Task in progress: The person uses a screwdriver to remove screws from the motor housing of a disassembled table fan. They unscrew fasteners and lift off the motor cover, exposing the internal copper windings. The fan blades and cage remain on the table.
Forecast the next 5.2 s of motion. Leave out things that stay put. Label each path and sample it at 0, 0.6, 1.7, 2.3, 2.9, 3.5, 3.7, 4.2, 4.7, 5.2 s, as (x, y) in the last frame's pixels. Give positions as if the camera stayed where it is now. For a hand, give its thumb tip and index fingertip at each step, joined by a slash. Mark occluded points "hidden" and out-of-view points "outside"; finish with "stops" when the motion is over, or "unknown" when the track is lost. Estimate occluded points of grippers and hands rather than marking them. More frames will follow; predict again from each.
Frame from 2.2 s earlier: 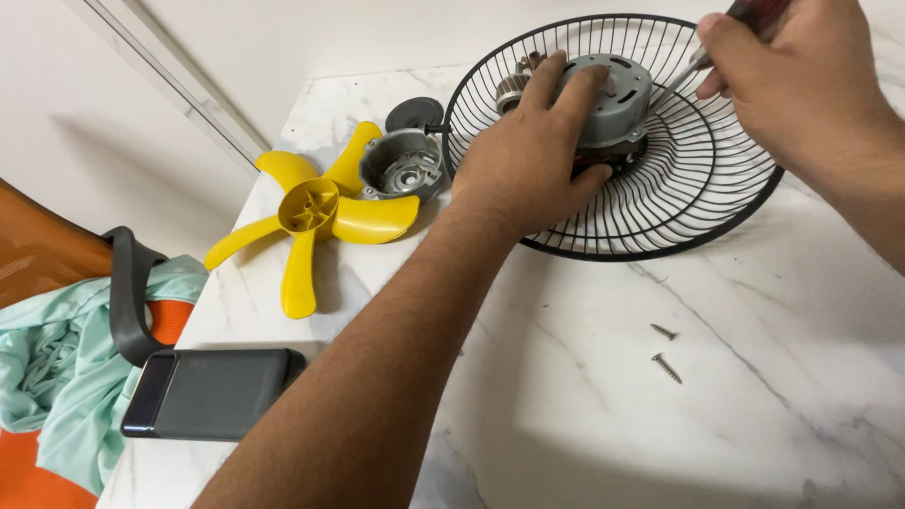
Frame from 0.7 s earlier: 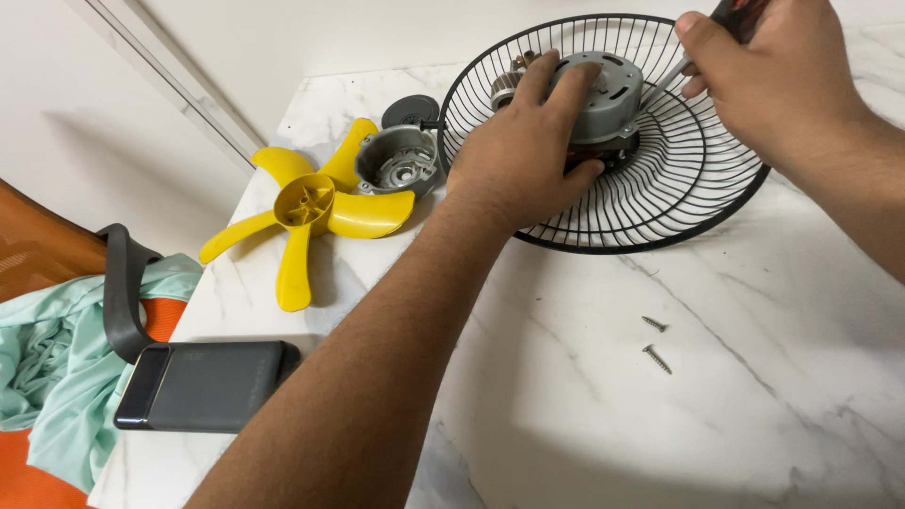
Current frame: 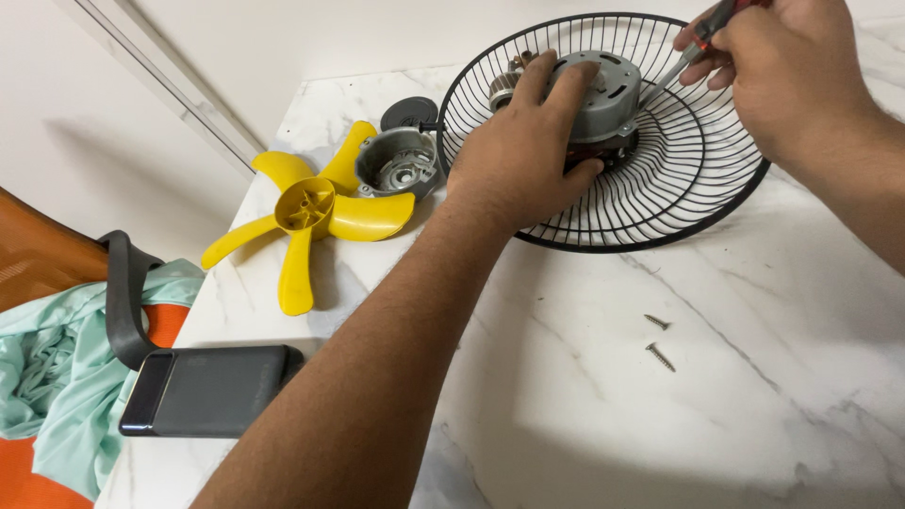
red and black screwdriver: (701, 41) (704, 40) (701, 42) (702, 39) (700, 40) (711, 36) (718, 31) (706, 36) (702, 46) (698, 39)
left hand: (589, 174)/(585, 64) (589, 173)/(584, 68) (588, 172)/(585, 68) (586, 174)/(583, 68) (588, 172)/(584, 66) (575, 167)/(584, 64) (567, 162)/(583, 66) stops
right hand: (727, 23)/(698, 22) (702, 15)/(700, 24) (704, 17)/(700, 31) (710, 26)/(696, 22) (710, 10)/(693, 20) outside/(712, 23) outside/(723, 20) (722, 15)/(696, 16) (718, 18)/(700, 28) (710, 13)/(693, 21)

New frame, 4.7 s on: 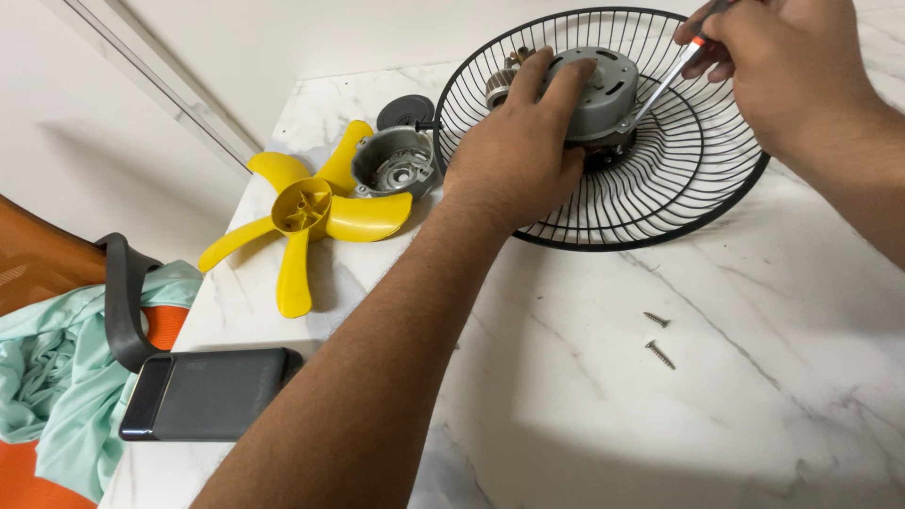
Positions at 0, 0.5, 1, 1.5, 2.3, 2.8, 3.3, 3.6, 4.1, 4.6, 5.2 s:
right hand: (715, 11)/(697, 21) (707, 6)/(690, 14) (721, 11)/(692, 10) (699, 6)/(686, 3) (706, 11)/(690, 17) (693, 12)/(701, 28) (699, 7)/(691, 14) (699, 7)/(696, 18) (714, 20)/(694, 22) (699, 15)/(687, 12) (693, 14)/(699, 23)

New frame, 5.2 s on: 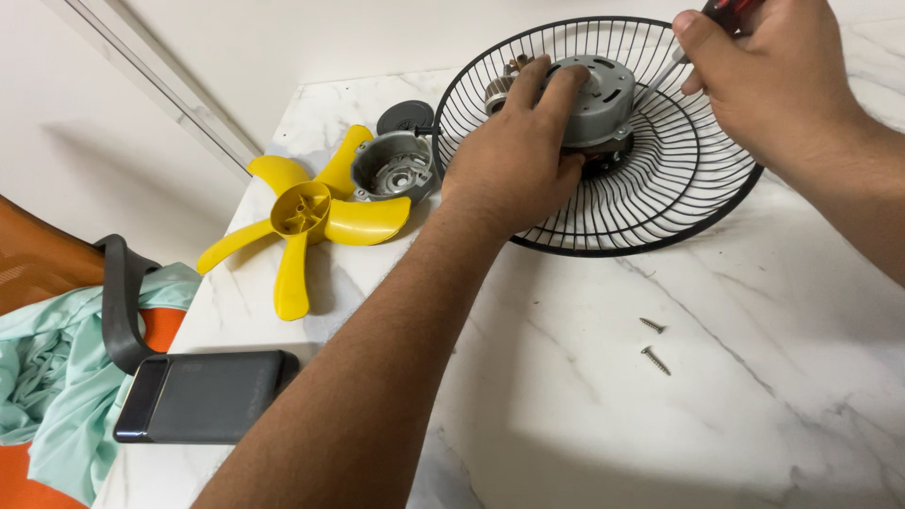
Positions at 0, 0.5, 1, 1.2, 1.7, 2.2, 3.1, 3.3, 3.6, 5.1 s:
right hand: (687, 24)/(693, 33) (676, 33)/(683, 28) (686, 20)/(683, 33) (705, 16)/(685, 28) (695, 21)/(686, 35) (693, 16)/(686, 33) (703, 22)/(683, 34) (687, 24)/(692, 44) (706, 27)/(689, 25) (686, 31)/(698, 56)

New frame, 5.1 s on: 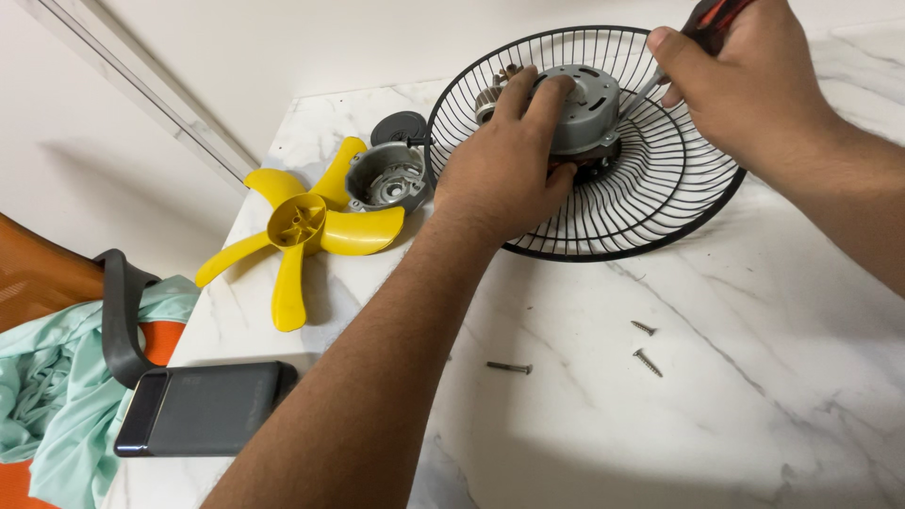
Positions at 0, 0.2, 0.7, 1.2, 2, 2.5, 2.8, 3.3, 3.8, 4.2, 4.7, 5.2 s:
right hand: (664, 41)/(677, 64) (678, 49)/(667, 51) (687, 50)/(673, 21) (685, 19)/(676, 20) (685, 33)/(676, 29) (669, 31)/outside (685, 40)/outside (689, 33)/outside (674, 27)/outside (673, 31)/outside (660, 38)/(674, 40) (660, 36)/(669, 34)

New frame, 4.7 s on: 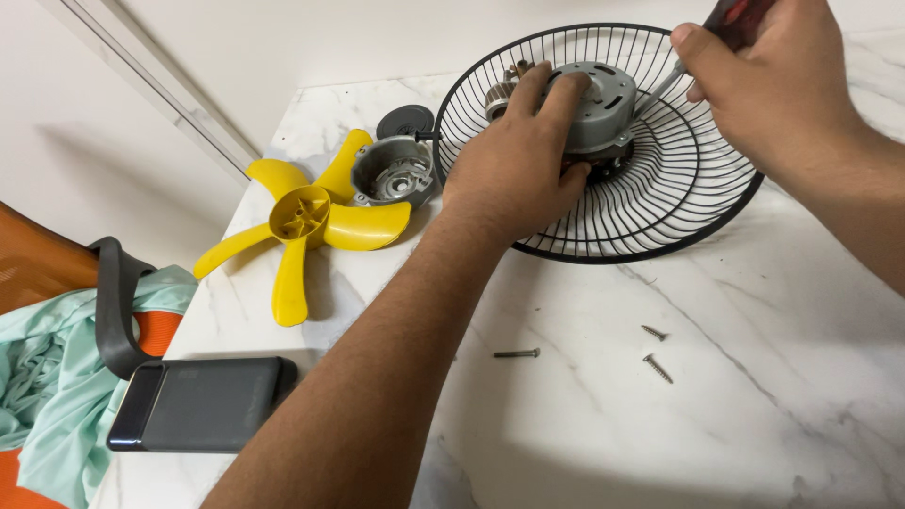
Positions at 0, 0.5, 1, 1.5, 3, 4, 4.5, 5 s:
right hand: (685, 35)/(699, 38) (685, 33)/(694, 32) (681, 40)/(695, 42) (691, 36)/(707, 37) (718, 21)/outside (698, 15)/(716, 11) (704, 19)/(708, 7) (711, 19)/(701, 9)

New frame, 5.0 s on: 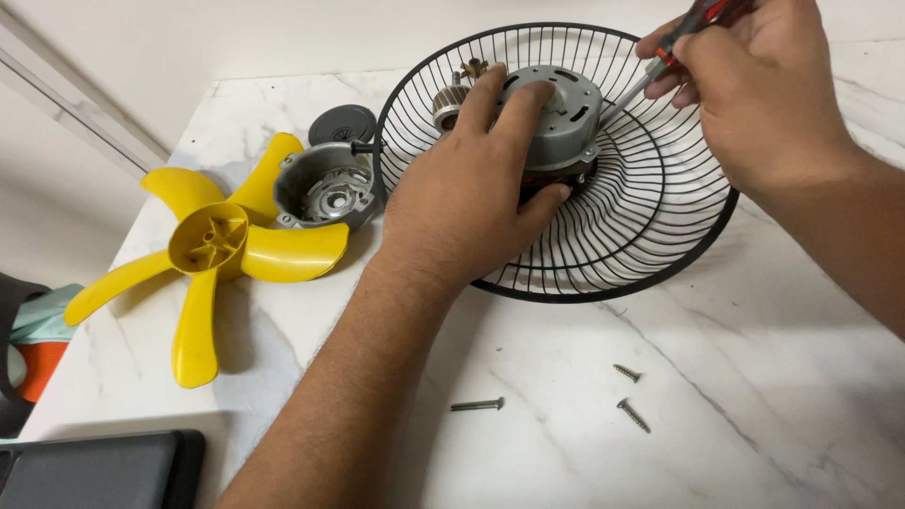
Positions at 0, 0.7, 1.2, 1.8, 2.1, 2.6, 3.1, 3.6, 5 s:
right hand: (686, 31)/(674, 19) (677, 29)/(672, 27) (677, 33)/(675, 17) (660, 34)/(666, 32) (684, 47)/(665, 21) (685, 27)/(671, 21) (674, 25)/(675, 24) (683, 26)/(672, 29) (683, 21)/(676, 21)

